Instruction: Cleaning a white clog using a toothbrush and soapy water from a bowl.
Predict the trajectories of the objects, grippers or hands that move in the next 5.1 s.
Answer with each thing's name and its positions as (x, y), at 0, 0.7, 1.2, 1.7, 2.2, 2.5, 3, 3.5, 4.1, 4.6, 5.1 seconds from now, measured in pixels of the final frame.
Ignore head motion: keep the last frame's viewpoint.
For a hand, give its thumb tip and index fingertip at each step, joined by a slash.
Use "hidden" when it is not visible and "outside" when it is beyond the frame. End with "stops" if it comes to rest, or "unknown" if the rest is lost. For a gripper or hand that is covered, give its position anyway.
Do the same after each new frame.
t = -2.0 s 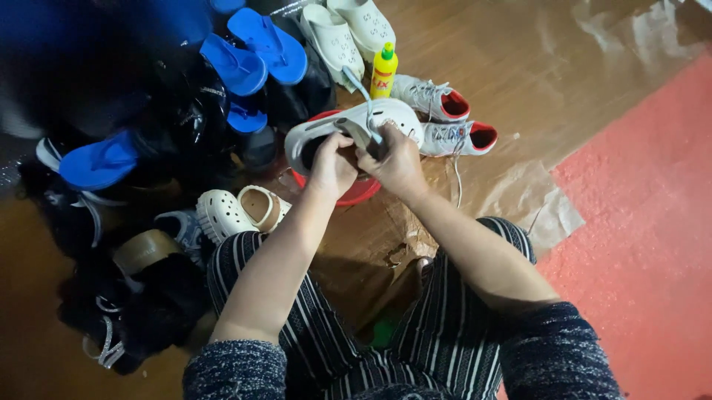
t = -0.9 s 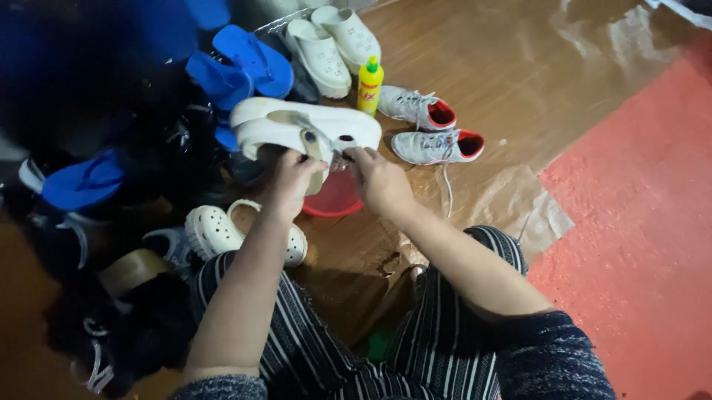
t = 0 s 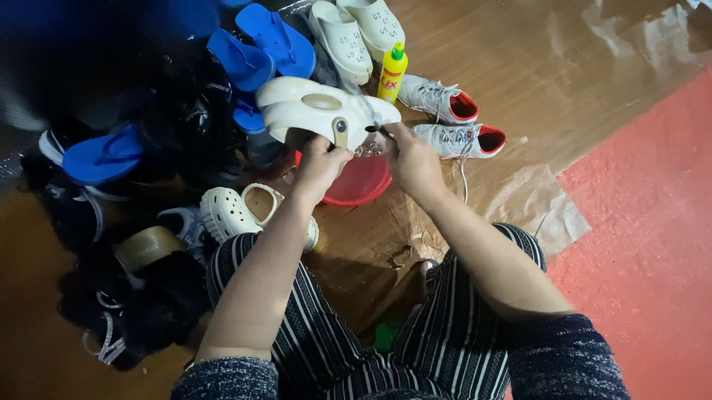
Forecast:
white clog with tan strap: (327, 114) (329, 116) (327, 116) (324, 113) (326, 117) (332, 124) (330, 124) (337, 123) (326, 113) (324, 108) (314, 109)
toothbrush: (374, 118) (358, 124) (355, 127) (344, 121) (351, 115) (374, 105) (373, 105) (367, 112) (370, 117) (381, 119) (370, 134)
left hand: (349, 149)/(346, 150) (353, 154)/(348, 152) (356, 156)/(350, 157) (352, 153)/(346, 151) (353, 159)/(347, 155) (354, 162)/(349, 155) (352, 164)/(347, 157) (349, 161)/(346, 154) (342, 150)/(340, 143) (343, 147)/(339, 131) (335, 129)/(327, 118)
right hand: (389, 145)/(385, 132) (378, 146)/(372, 131) (374, 149)/(371, 130) (377, 152)/(369, 135) (385, 150)/(372, 127) (397, 137)/(388, 117) (396, 137)/(387, 116) (392, 139)/(384, 124) (400, 143)/(385, 125) (405, 140)/(396, 126) (395, 147)/(383, 131)

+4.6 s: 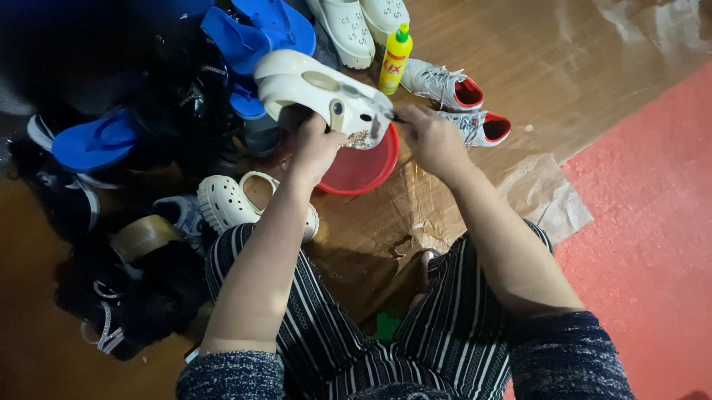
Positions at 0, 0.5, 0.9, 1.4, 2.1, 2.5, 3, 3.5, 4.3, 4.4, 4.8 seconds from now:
white clog with tan strap: (323, 98) (312, 99) (314, 98) (308, 95) (301, 101) (302, 101) (299, 101) (302, 105) (302, 101) (302, 101) (320, 105)
toothbrush: (382, 109) (370, 125) (365, 116) (367, 115) (411, 119) (375, 168) (378, 152) (376, 107) (348, 111) (365, 112) (341, 103)
left hand: (342, 138)/(338, 122) (334, 120)/(325, 108) (336, 118)/(327, 110) (333, 122)/(324, 112) (332, 128)/(322, 112) (337, 127)/(326, 114) (334, 123)/(324, 108) (333, 123)/(322, 111) (337, 122)/(327, 114) (338, 126)/(327, 117) (349, 147)/(344, 143)
right hand: (406, 131)/(397, 116) (396, 138)/(384, 121) (395, 135)/(384, 119) (402, 131)/(389, 116) (426, 131)/(421, 126) (383, 172)/(388, 168) (402, 157)/(403, 157) (398, 130)/(394, 124) (368, 139)/(364, 128) (377, 135)/(373, 125) (367, 134)/(361, 119)

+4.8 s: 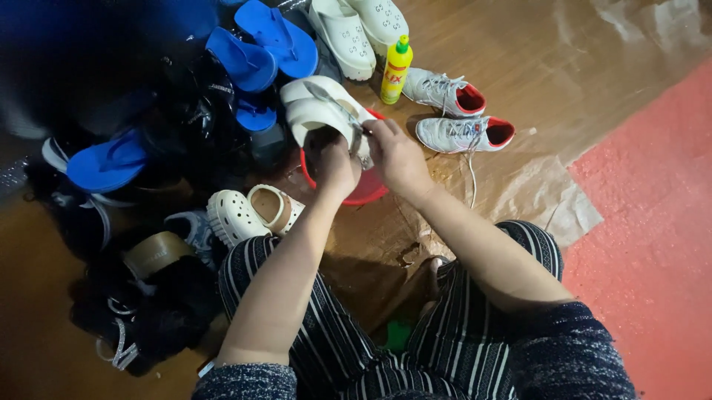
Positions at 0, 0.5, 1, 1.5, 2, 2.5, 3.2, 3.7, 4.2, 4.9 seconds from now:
white clog with tan strap: (325, 114) (334, 115) (354, 114) (354, 117) (352, 117) (342, 116) (355, 119) stops
toothbrush: (345, 112) (375, 112) (370, 106) (367, 118) (366, 116) (376, 122) (383, 109) (382, 106) (388, 103) (392, 106)
left hand: (354, 155)/(349, 151) (354, 157)/(352, 150) (357, 165)/(360, 157) (358, 169)/(358, 160) (357, 161)/(356, 154) (356, 156)/(351, 147) (363, 163)/(362, 160) (357, 165)/(361, 164) (356, 156)/(362, 155) (358, 159)/(364, 157)
right hand: (371, 141)/(364, 127) (408, 133)/(401, 121) (404, 132)/(394, 119) (402, 138)/(395, 125) (405, 138)/(401, 129) (404, 140)/(402, 133) (413, 132)/(410, 124) (410, 130)/(401, 116) (421, 125)/(416, 115) (431, 129)/(429, 119)

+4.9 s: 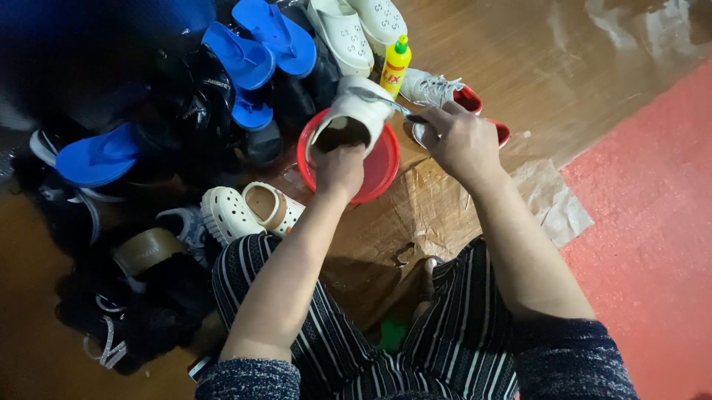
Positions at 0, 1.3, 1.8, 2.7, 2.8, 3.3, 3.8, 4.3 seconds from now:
white clog with tan strap: (352, 116) (357, 116) (356, 113) (358, 115) (356, 113) (357, 116) (349, 107) (338, 100)
left hand: (354, 157)/(360, 154) (359, 163)/(362, 160) (355, 161)/(359, 158) (359, 156)/(361, 151) (358, 154)/(358, 148) (357, 157)/(359, 150) (350, 149)/(351, 140) (349, 144)/(349, 132)
right hand: (429, 128)/(427, 118) (423, 128)/(416, 111) (427, 121)/(420, 103) (417, 130)/(416, 119) (422, 134)/(421, 125) (409, 128)/(406, 114) (411, 133)/(406, 120) (421, 138)/(416, 135)

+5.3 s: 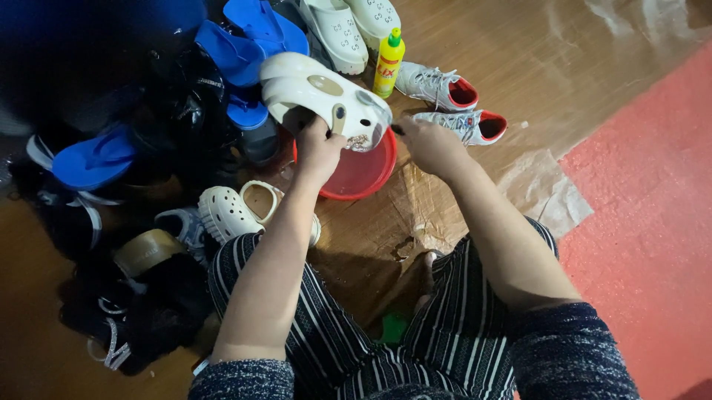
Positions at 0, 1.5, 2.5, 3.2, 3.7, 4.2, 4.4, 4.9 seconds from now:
white clog with tan strap: (326, 99) (308, 107) (310, 108) (311, 108) (315, 112) (319, 113) (321, 112) (326, 115)
toothbrush: (385, 117) (355, 115) (347, 120) (362, 108) (363, 110) (345, 113) (351, 117) (344, 108)
left hand: (341, 139)/(339, 125) (337, 118)/(330, 113) (344, 128)/(336, 118) (348, 133)/(340, 132) (356, 132)/(345, 136) (355, 137)/(341, 145) (358, 134)/(343, 137) (352, 149)/(341, 153)
right hand: (406, 142)/(405, 136) (368, 148)/(370, 141) (368, 151)/(368, 143) (386, 136)/(383, 127) (386, 137)/(383, 129) (380, 131)/(373, 119) (382, 135)/(374, 125) (389, 123)/(374, 109)

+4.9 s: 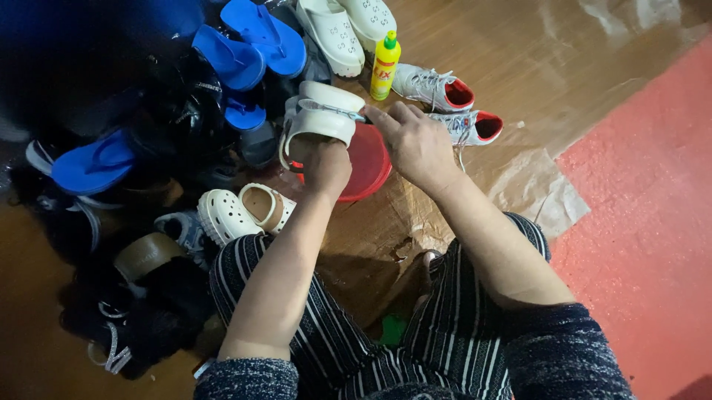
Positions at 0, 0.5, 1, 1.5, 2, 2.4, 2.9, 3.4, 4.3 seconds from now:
white clog with tan strap: (323, 118) (341, 115) (331, 117) (330, 116) (328, 116) (322, 114) (322, 110) (308, 111) (294, 114)
toothbrush: (339, 111) (361, 116) (373, 120) (380, 115) (377, 115) (368, 120) (366, 108) (375, 124) (371, 124)
left hand: (348, 151)/(338, 156) (369, 131)/(354, 132) (355, 143)/(349, 142) (354, 141)/(346, 144) (352, 140)/(345, 144) (345, 137)/(339, 139) (343, 134)/(340, 135) (332, 129)/(327, 131) (318, 120)/(315, 122)
right hand: (384, 125)/(370, 112) (393, 135)/(383, 123) (401, 134)/(390, 124) (406, 129)/(397, 118) (403, 132)/(396, 124) (397, 138)/(390, 125) (394, 127)/(387, 114) (395, 140)/(386, 130) (369, 159)/(371, 150)

